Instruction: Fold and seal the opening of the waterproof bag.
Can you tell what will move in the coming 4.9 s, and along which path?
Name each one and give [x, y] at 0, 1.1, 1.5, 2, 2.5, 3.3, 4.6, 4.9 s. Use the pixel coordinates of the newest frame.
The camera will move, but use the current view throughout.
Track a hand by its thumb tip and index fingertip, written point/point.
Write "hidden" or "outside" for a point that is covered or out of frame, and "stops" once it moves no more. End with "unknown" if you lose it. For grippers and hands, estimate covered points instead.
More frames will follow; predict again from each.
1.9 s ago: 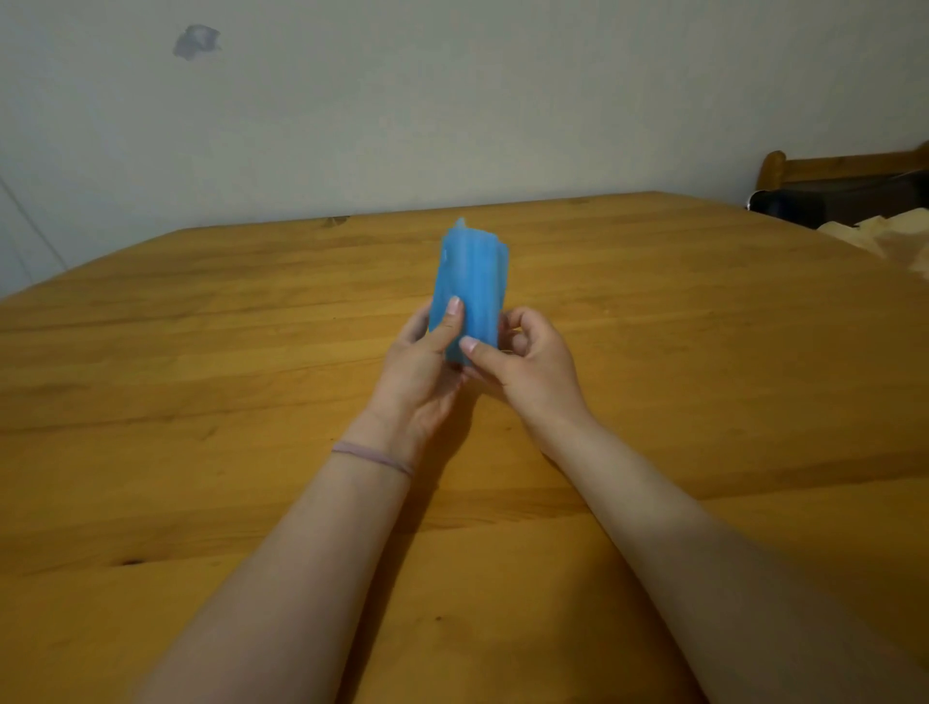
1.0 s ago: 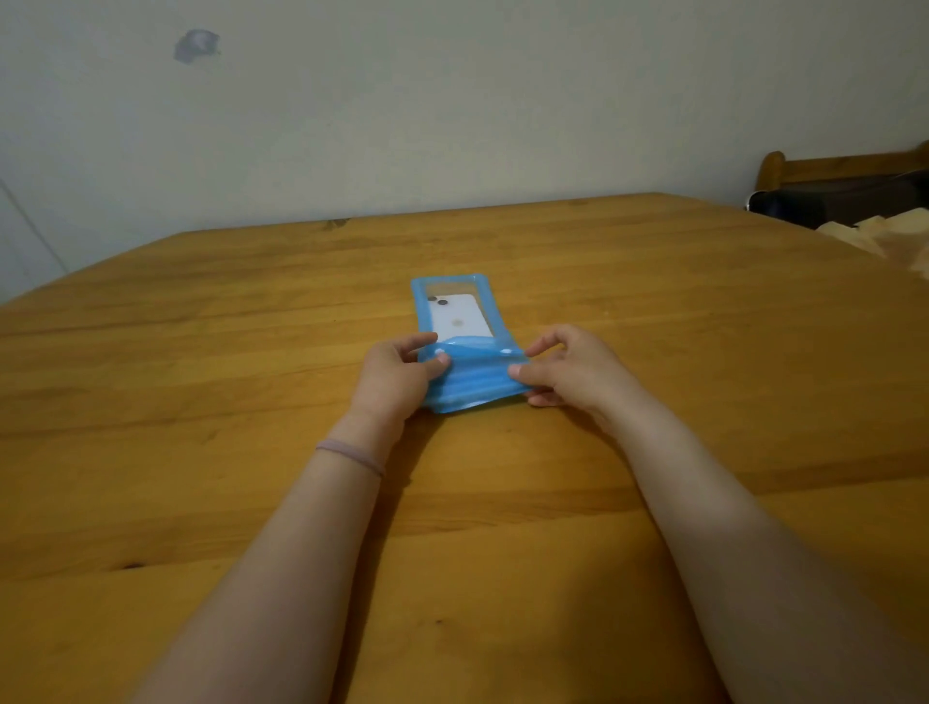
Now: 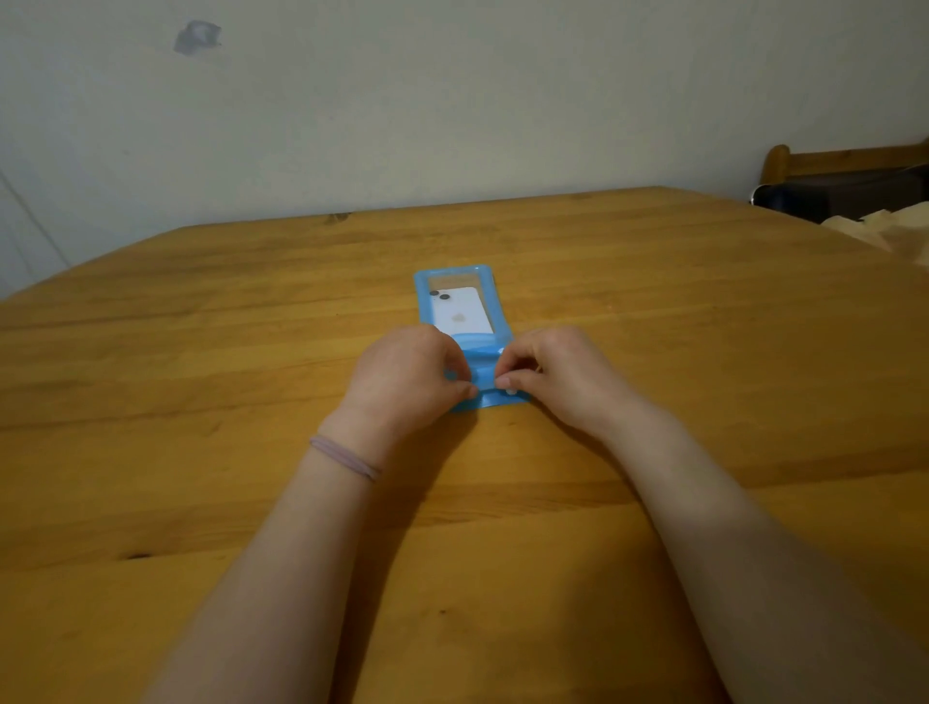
left hand: [478, 385]/[466, 371] [444, 389]/[449, 383] [441, 382]/[457, 378] [459, 385]/[457, 383] [435, 373]/[450, 369] [436, 371]/[400, 353] [443, 365]/[441, 341] [444, 365]/[448, 346]
right hand: [496, 382]/[495, 384] [502, 381]/[497, 377] [502, 375]/[494, 376] [489, 381]/[492, 378] [503, 367]/[494, 374] [501, 365]/[524, 340] [517, 345]/[527, 335] [471, 368]/[470, 348]

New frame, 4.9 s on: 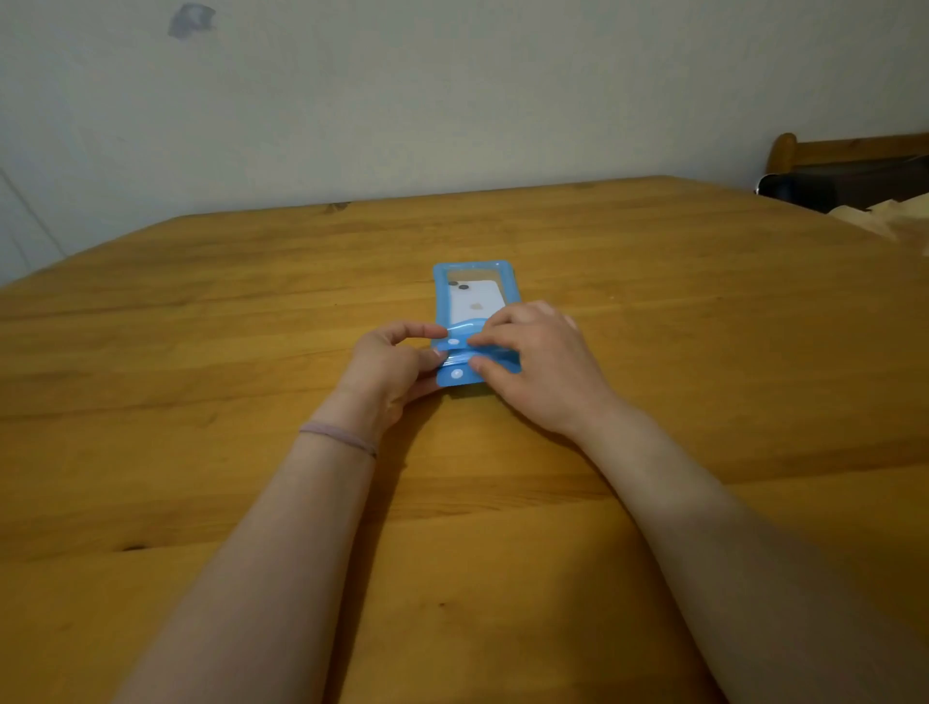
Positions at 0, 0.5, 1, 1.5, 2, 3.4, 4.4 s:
left hand: [444, 355]/[448, 336] [447, 340]/[451, 343] [454, 356]/[454, 339] [453, 363]/[466, 344] [459, 358]/[468, 346] [472, 344]/[465, 337] [438, 338]/[424, 320]
right hand: [471, 359]/[470, 338] [456, 380]/[462, 356] [469, 355]/[469, 353] [475, 350]/[483, 352] [473, 344]/[486, 347] [479, 347]/[487, 332] [508, 346]/[513, 352]

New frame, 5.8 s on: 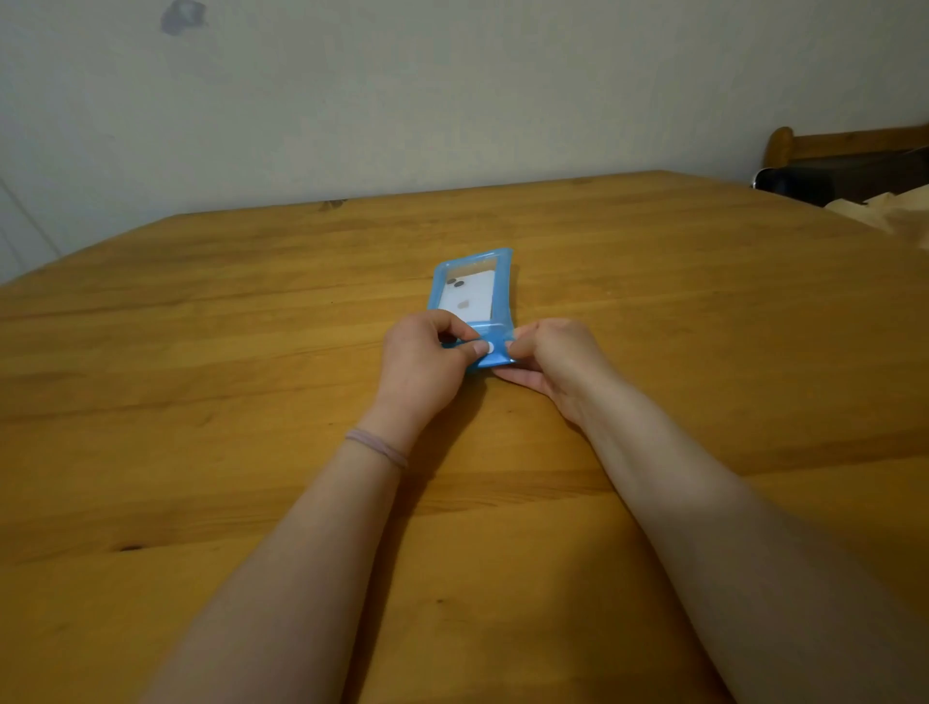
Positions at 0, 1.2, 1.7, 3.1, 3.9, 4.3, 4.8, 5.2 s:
blue waterproof pouch with phone inside: [469, 311] [467, 309] [468, 305] [479, 299] [477, 289] [448, 265] [469, 299] [490, 306]
left hand: [487, 340]/[476, 342] [478, 345]/[477, 336] [494, 342]/[489, 334] [445, 333]/[459, 319] [453, 327]/[466, 309] [459, 296]/[444, 282] [476, 299]/[471, 297] [443, 334]/[441, 327]
right hand: [506, 354]/[503, 338] [493, 339]/[506, 343] [491, 341]/[507, 335] [511, 317]/[512, 336] [544, 266]/[502, 320] [485, 309]/[486, 330] [496, 320]/[496, 314] [531, 321]/[525, 309]

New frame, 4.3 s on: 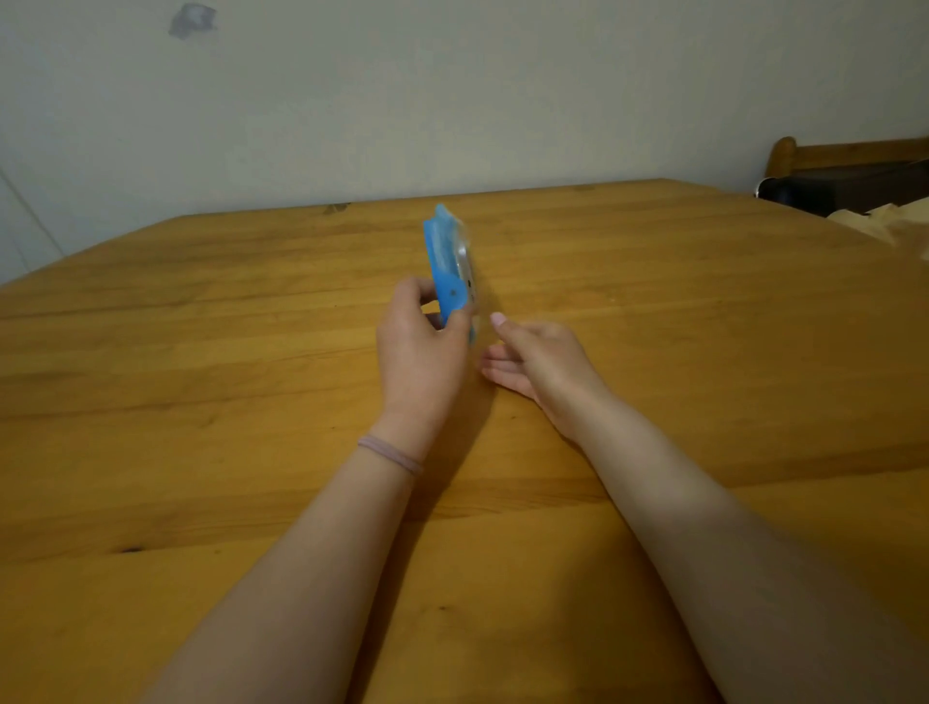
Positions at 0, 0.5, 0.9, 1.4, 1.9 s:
blue waterproof pouch with phone inside: [453, 270] [473, 304] [494, 311] [493, 319] [492, 320]
left hand: [464, 301]/[449, 287] [481, 304]/[475, 302] [447, 338]/[445, 332] [447, 346]/[440, 334] [424, 342]/[425, 338]
right hand: [489, 315]/[489, 336] [500, 325]/[501, 319] [535, 327]/[529, 315] [547, 330]/[543, 330] [560, 317]/[552, 320]

